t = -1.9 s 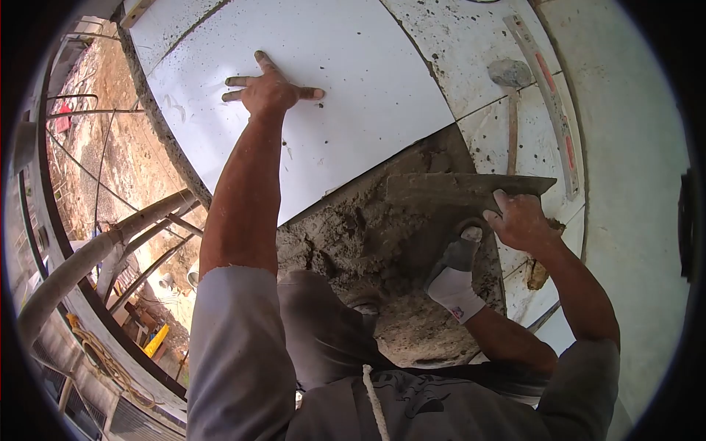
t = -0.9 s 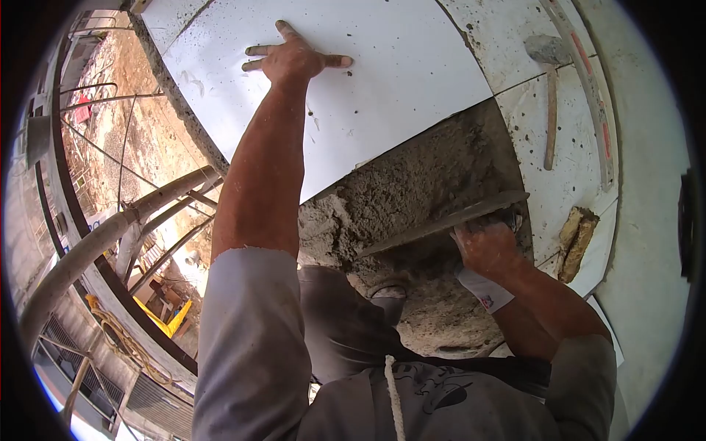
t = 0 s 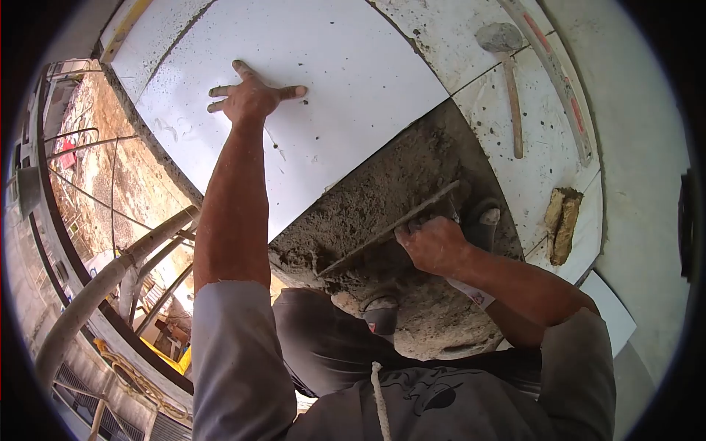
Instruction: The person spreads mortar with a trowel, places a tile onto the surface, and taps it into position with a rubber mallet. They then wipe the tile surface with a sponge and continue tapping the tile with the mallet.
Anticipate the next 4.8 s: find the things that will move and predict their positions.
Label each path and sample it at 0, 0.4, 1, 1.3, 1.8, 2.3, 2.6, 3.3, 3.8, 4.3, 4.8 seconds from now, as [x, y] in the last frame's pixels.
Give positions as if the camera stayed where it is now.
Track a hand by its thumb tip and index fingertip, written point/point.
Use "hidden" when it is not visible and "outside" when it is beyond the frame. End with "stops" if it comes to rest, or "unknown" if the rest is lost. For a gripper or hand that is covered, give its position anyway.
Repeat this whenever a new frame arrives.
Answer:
mortar-covered rectangular trowel: [392, 229] [385, 168] [407, 216] [478, 223] [569, 295] [508, 277] [508, 277] hidden hidden hidden hidden
rubber mallet with wooden handle: [509, 64] [509, 64] [509, 64] [509, 64] [509, 64] [509, 64] [509, 64] [574, 78] hidden [659, 162] [614, 159]
right hand: [413, 244]/[403, 227] [402, 174]/[390, 160] [424, 232]/[430, 222] [497, 245]/[505, 236] [561, 302]/[559, 296] [491, 243]/[494, 236] [529, 134]/[540, 133] [505, 110]/[473, 105] [531, 55]/[479, 59] [542, 128]/[500, 115] [502, 154]/[478, 143]

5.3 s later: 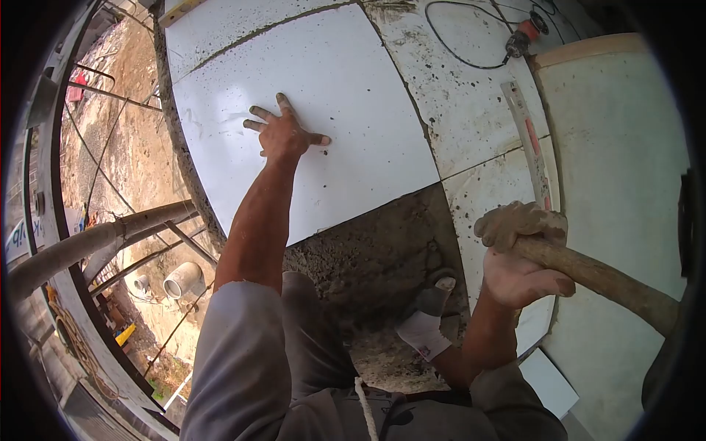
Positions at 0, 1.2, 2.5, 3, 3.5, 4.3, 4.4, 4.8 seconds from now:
rubber mallet with wooden handle: [640, 300] [436, 124] [641, 76] outside outside outside [368, 2] hidden
right hand: [551, 279]/[510, 223] [430, 190]/[420, 208] [591, 105]/[519, 87] [466, 20]/[435, 49] [476, 6]/[442, 39] outside [389, 46]/[386, 61] outside/[407, 1]

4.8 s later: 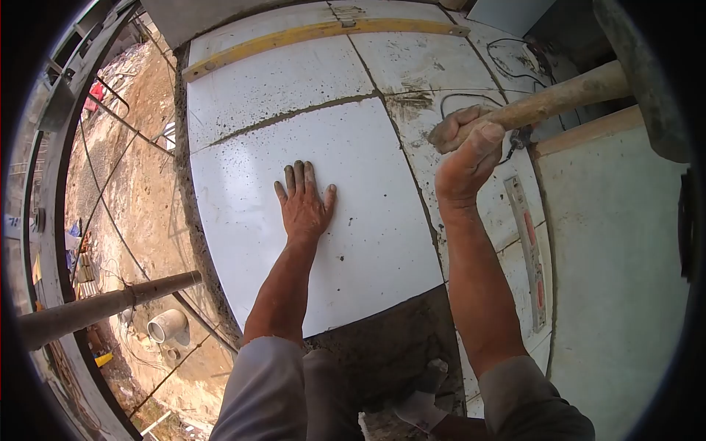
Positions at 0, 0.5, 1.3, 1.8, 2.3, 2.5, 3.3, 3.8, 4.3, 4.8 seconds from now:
rubber mallet with wooden handle: [607, 82] [491, 97] [389, 117] [401, 57] [375, 132] [481, 30] [413, 51] [489, 23] [572, 59] [494, 114]
right hand: [475, 126]/[449, 137] [428, 168]/[421, 174] [420, 171]/[416, 182] [422, 151]/[412, 175] [398, 161]/[399, 176] [454, 109]/[430, 137] [414, 126]/[403, 155] [467, 110]/[444, 140] [477, 118]/[442, 137] [430, 164]/[421, 173]

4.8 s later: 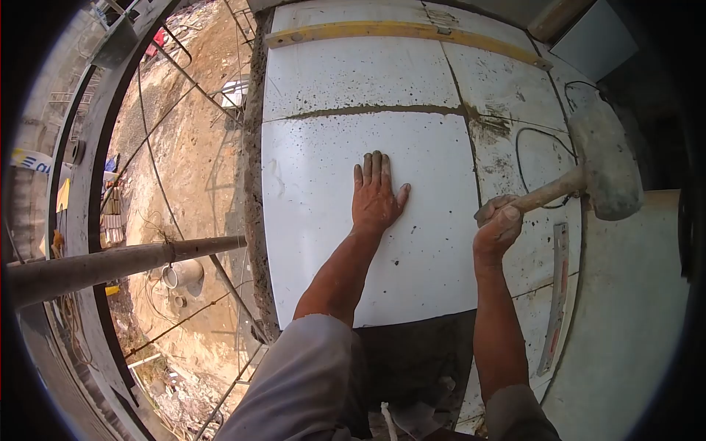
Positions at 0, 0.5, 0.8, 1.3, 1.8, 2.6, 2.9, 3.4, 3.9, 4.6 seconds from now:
rubber mallet with wooden handle: [578, 178] [457, 163] [674, 148] [603, 138] [630, 190] [523, 208] [573, 295] [438, 252] [464, 213] [671, 303]
left hand: [405, 188]/[383, 158] [408, 182]/[387, 153] [407, 185]/[386, 156] [408, 191]/[385, 161] [410, 186]/[387, 156] [410, 185]/[386, 156] [396, 192]/[375, 168] [338, 265]/[318, 243] [341, 264]/[320, 242] [363, 242]/[342, 217]
right hand: [515, 206]/[501, 209] [473, 216]/[473, 224] [605, 202]/[569, 199] [553, 225]/[525, 236] [559, 261]/[531, 268] [492, 287]/[473, 301] [517, 357]/[493, 345] [435, 308]/[428, 314] [443, 299]/[433, 307] [567, 332]/[532, 310]

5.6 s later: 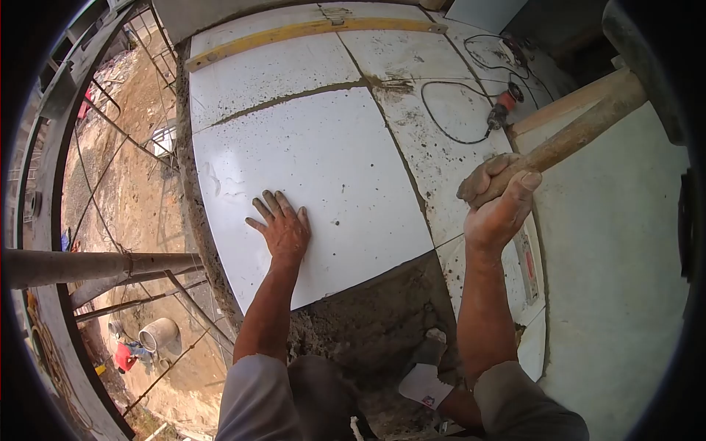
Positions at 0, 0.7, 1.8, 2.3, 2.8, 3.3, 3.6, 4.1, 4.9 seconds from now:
rubber mallet with wooden handle: [623, 99] [565, 79] [358, 63] [237, 104] [212, 122] [195, 101] [228, 150] [224, 105] [221, 122]
left hand: [299, 209]/[275, 193] [322, 177]/[297, 160] [316, 173]/[295, 156] [311, 172]/[293, 156] [308, 171]/[294, 157] [304, 169]/[291, 155] [307, 171]/[295, 157] [309, 172]/[294, 156] unknown
right hand: [517, 169]/[479, 180] [525, 113]/[479, 118] [357, 107]/[352, 124] [280, 118]/[291, 124] [246, 128]/[262, 129] [241, 125]/[258, 126] [266, 140]/[281, 138] [275, 130]/[292, 132] [267, 143]/[286, 138]

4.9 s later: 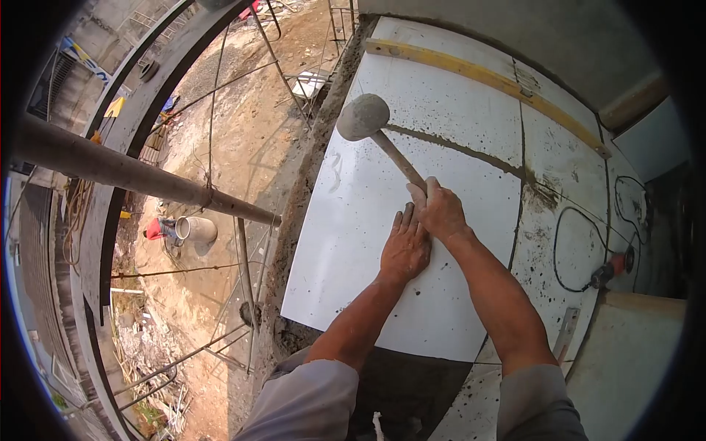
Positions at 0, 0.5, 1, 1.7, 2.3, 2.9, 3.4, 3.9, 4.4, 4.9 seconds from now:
rubber mallet with wooden handle: [377, 137] [358, 117] [425, 104] [616, 212] [528, 247] [558, 292] [564, 282] stops
right hand: [409, 186]/[428, 191] [407, 180]/[426, 185] [444, 191]/[458, 203] [557, 259]/[533, 268] [509, 289]/[499, 296] [535, 307]/[544, 308] [509, 182]/[525, 171] [495, 177]/[511, 166] [485, 176]/[508, 163] [512, 198]/[526, 186]

